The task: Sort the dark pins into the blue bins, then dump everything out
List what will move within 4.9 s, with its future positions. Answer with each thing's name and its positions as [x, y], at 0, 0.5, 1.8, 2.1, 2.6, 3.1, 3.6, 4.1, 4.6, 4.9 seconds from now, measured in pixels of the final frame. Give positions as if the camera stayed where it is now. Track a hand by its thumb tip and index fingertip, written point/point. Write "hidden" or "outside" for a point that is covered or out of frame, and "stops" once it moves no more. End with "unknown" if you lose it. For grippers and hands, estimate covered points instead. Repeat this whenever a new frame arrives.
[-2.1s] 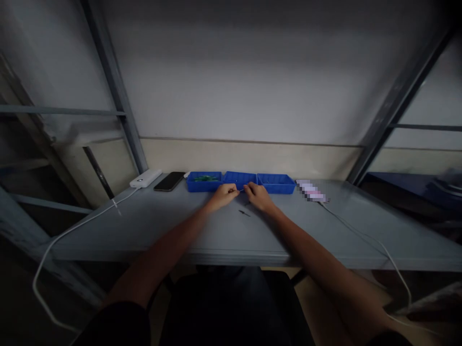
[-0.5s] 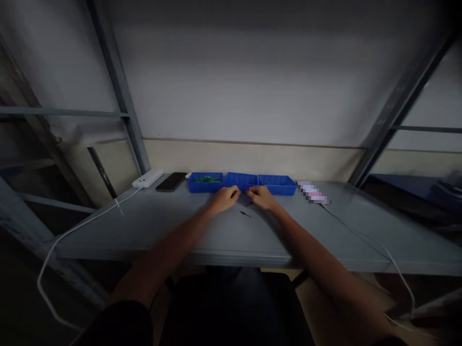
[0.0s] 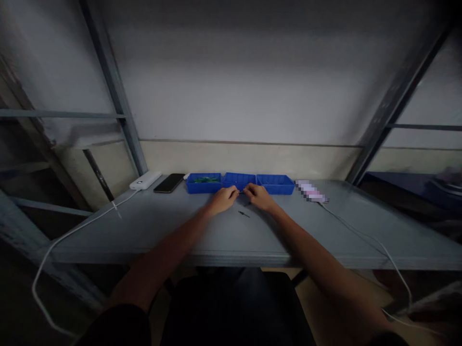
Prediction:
dark pin: [244, 214] [244, 214] [244, 214] [244, 214] [244, 214] [245, 214] [242, 195] stops
left hand: [239, 192]/[239, 197] [239, 192]/[239, 197] [237, 189]/[237, 194] [237, 190]/[237, 195] [242, 200]/[244, 201] [247, 218]/[248, 215] [243, 197]/[246, 196] [237, 186]/[237, 187] [237, 196]/[240, 194] [238, 196]/[240, 195]
right hand: [245, 191]/[246, 195] [246, 190]/[247, 196] [246, 192]/[245, 191] [246, 192]/[246, 196] [274, 180]/[271, 184] [270, 179]/[269, 183] [256, 181]/[256, 187] [242, 196]/[241, 197] [245, 197]/[242, 200] [245, 197]/[242, 200]

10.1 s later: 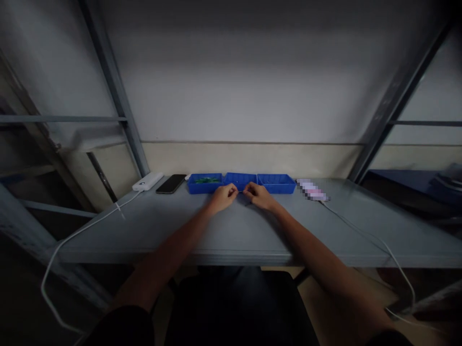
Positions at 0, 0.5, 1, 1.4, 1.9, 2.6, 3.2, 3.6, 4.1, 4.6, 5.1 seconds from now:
dark pin: [249, 203] [249, 203] [249, 203] [249, 203] [248, 202] [243, 198] [243, 194] stops
left hand: [237, 192]/[237, 193] [238, 195]/[239, 197] [239, 200]/[242, 201] [246, 207]/[249, 205] [244, 206]/[248, 202] [238, 200]/[240, 200] stops
right hand: [246, 192]/[245, 193] [256, 182]/[256, 187] [277, 179]/[277, 181] [260, 182]/[259, 184] [254, 201]/[250, 202] [251, 199]/[247, 200] stops

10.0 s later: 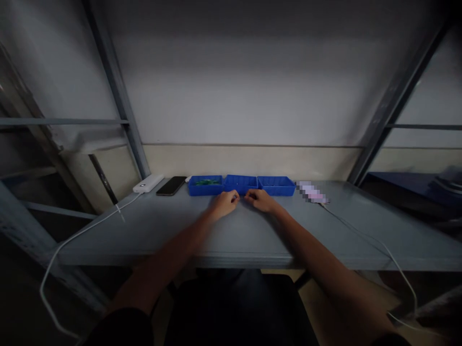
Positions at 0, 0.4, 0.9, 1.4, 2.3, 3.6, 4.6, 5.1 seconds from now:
blue plastic bin: [241, 185] [241, 185] [241, 185] [241, 185] [241, 185] [241, 185] [241, 184] [245, 194]
left hand: [239, 199]/[239, 200] [238, 200]/[239, 200] [239, 199]/[239, 200] [239, 199]/[239, 200] [239, 201]/[240, 202] [239, 201]/[240, 202] [251, 193]/[247, 185] [237, 184]/[229, 185]
right hand: [248, 198]/[246, 200] [247, 200]/[246, 198] [247, 197]/[247, 201] [249, 194]/[249, 197] [270, 178]/[269, 179] [266, 185]/[265, 184] [280, 186]/[281, 187] [290, 185]/[290, 183]

